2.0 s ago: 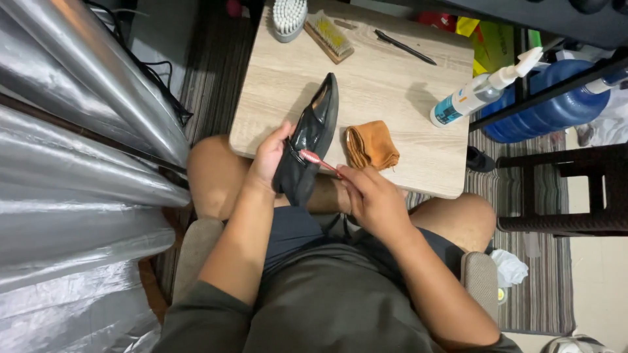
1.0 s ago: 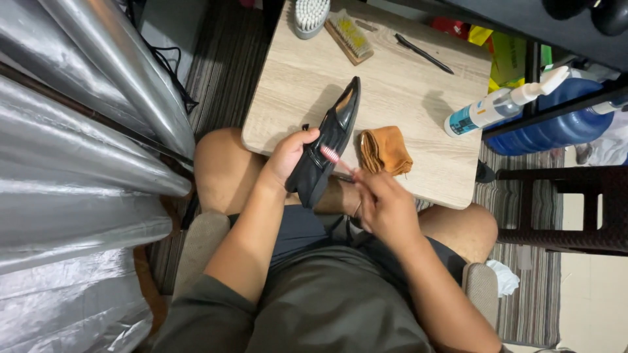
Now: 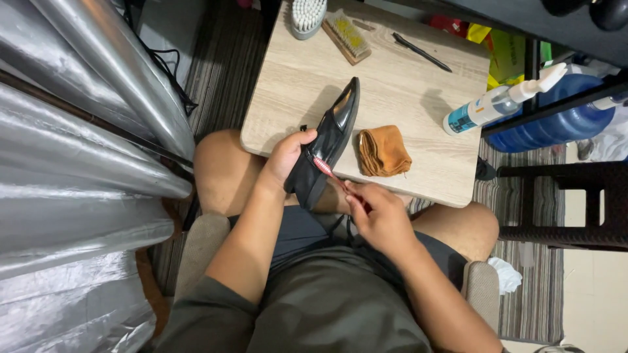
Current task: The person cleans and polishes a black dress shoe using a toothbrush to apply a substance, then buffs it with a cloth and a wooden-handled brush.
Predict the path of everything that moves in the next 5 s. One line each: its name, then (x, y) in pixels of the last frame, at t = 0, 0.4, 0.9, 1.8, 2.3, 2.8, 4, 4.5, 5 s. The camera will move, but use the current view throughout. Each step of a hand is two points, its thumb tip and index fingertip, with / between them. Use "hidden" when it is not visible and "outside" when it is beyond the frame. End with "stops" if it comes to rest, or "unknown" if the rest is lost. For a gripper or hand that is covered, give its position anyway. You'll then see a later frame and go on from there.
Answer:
black dress shoe with strap: (326, 144) (326, 143) (335, 138) (323, 133) (338, 139) stops
red toothbrush: (342, 185) (368, 151) (361, 174) (403, 112) (377, 155) (373, 152) (369, 152) (377, 149) (357, 179)
folded orange cloth: (384, 151) (384, 151) (384, 151) (384, 107) (391, 106) stops
left hand: (316, 129)/(331, 130) (315, 135)/(327, 138) (330, 143)/(341, 137) (323, 134)/(329, 122) (340, 137)/(343, 130) (332, 135)/(338, 125) (335, 124)/(334, 133) (336, 130)/(341, 132) (333, 131)/(335, 130)
right hand: (345, 199)/(343, 188) (375, 160)/(374, 153) (361, 181)/(358, 171) (388, 119)/(407, 106) (381, 165)/(378, 146) (379, 170)/(372, 151) (376, 171)/(368, 154) (385, 168)/(377, 150) (365, 192)/(354, 176)

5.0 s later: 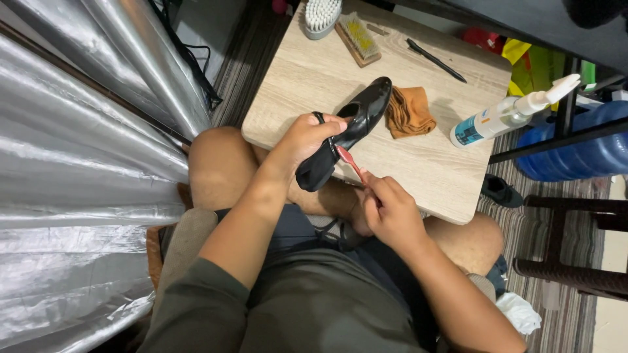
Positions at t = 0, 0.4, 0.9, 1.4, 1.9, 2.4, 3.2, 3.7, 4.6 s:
black dress shoe with strap: (347, 134) (345, 133) (344, 134) (341, 132) (334, 128) (334, 128) (326, 129) (324, 131) (326, 134)
red toothbrush: (362, 177) (351, 167) (350, 167) (355, 175) (346, 183) (351, 166) (355, 155) (365, 137) (360, 143)
left hand: (344, 128)/(346, 127) (341, 121)/(337, 130) (343, 123)/(338, 131) (340, 121)/(333, 130) (331, 113)/(323, 122) (330, 116)/(320, 125) (322, 111)/(319, 121) (321, 114)/(318, 124) (324, 118)/(321, 125)
right hand: (369, 191)/(359, 175) (355, 180)/(349, 160) (352, 180)/(349, 164) (355, 188)/(354, 172) (343, 197)/(344, 179) (352, 180)/(350, 166) (367, 165)/(354, 155) (387, 150)/(369, 138) (386, 152)/(367, 143)

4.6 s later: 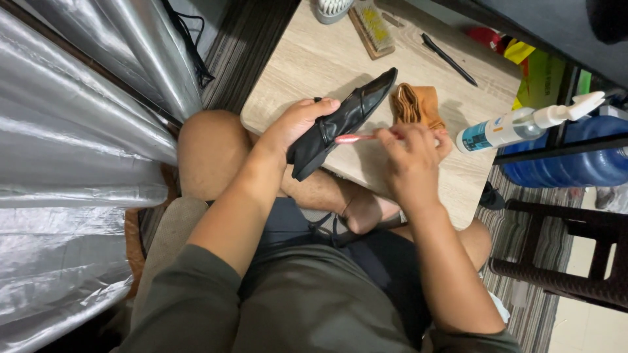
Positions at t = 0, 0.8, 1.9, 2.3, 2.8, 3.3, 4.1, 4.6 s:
black dress shoe with strap: (339, 124) (342, 126) (320, 149) (323, 152) stops
red toothbrush: (372, 136) (394, 131) (404, 150) (422, 145) (405, 159) (425, 151) (405, 159) (391, 166)
left hand: (338, 106)/(334, 114) (341, 111)/(339, 117) (323, 133)/(317, 138) (326, 141)/(320, 144) stops
right hand: (398, 148)/(379, 137) (416, 142)/(397, 129) (420, 162)/(404, 147) (436, 158)/(422, 143) (416, 171)/(401, 157) (435, 162)/(424, 148) (418, 177)/(407, 155) (401, 180)/(389, 162)

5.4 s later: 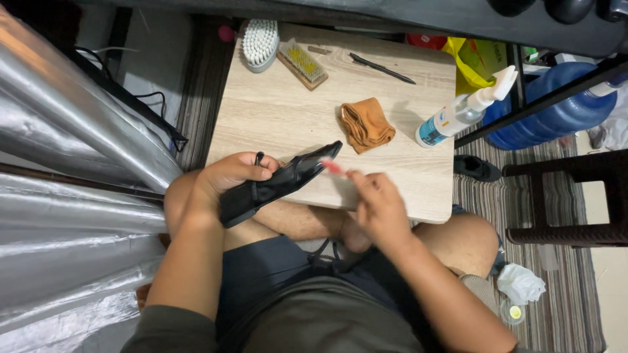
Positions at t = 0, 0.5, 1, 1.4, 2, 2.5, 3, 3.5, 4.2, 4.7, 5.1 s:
red toothbrush: (352, 177) (335, 194) (363, 182) (368, 184) (367, 183) (364, 184) (366, 183) (361, 184) (348, 192) (356, 185) (337, 199)
right hand: (364, 192)/(348, 174) (347, 208)/(333, 192) (365, 192)/(356, 174) (368, 195)/(361, 174) (368, 198)/(360, 177) (372, 209)/(359, 176) (370, 204)/(358, 180) (370, 211)/(356, 179) (359, 218)/(344, 187) (364, 210)/(353, 184) (349, 222)/(333, 197)

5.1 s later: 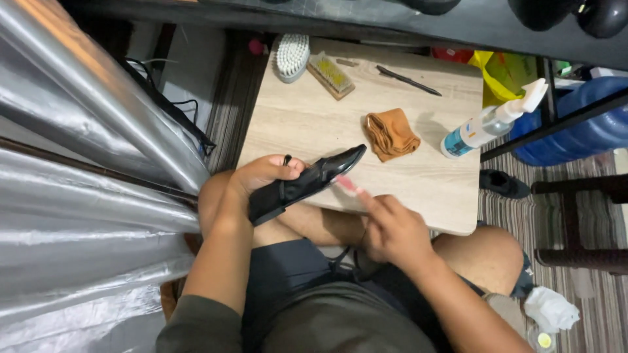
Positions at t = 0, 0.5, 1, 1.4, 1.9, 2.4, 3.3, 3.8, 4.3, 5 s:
black dress shoe with strap: (304, 185) (318, 184) (311, 180) (315, 177) (313, 177) (315, 176) (301, 166) (306, 168) (307, 167) (305, 173)
red toothbrush: (363, 195) (366, 183) (335, 196) (310, 218) (310, 216) (328, 205) (400, 187) (366, 201) stops
folded orange cloth: (391, 134) (391, 134) (391, 134) (391, 134) (391, 134) (391, 134) (391, 134) (391, 134) (386, 131) (332, 147)
left hand: (302, 172)/(297, 176) (311, 170)/(314, 173) (306, 161)/(315, 162) (303, 158)/(315, 158) (304, 157)/(316, 156) (307, 160)/(317, 157) (291, 155)/(293, 158) (293, 153)/(306, 154) (294, 157)/(305, 152) (302, 151)/(319, 143)
right hand: (373, 221)/(359, 194) (384, 191)/(374, 166) (364, 204)/(349, 183) (335, 230)/(320, 208) (335, 229)/(321, 208) (352, 219)/(338, 195) (412, 190)/(405, 179) (471, 141)/(538, 122) (374, 150)/(384, 133) (332, 176)/(316, 149)

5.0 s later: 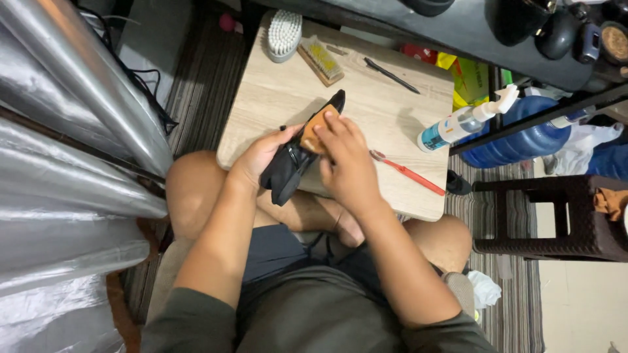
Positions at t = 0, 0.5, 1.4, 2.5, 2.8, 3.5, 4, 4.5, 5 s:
black dress shoe with strap: (296, 153) (295, 149) (312, 147) (339, 145) (319, 139) (324, 146) (348, 122) (336, 122) (312, 122)
folded orange cloth: (318, 130) (305, 159) (298, 172) (357, 156) (310, 188) (317, 189) (342, 166) (314, 166) (331, 186)
left hand: (295, 130)/(312, 124) (286, 126)/(318, 127) (278, 121)/(328, 127) (282, 145)/(352, 130) (228, 131)/(327, 104) (236, 137)/(335, 111) (285, 164)/(353, 160) (265, 152)/(330, 134) (230, 144)/(322, 102)
right hand: (327, 157)/(317, 127) (313, 175)/(298, 165) (309, 186)/(298, 181) (368, 178)/(359, 157) (318, 201)/(302, 193) (328, 205)/(311, 187) (355, 192)/(348, 165) (320, 184)/(315, 157) (337, 198)/(335, 171)

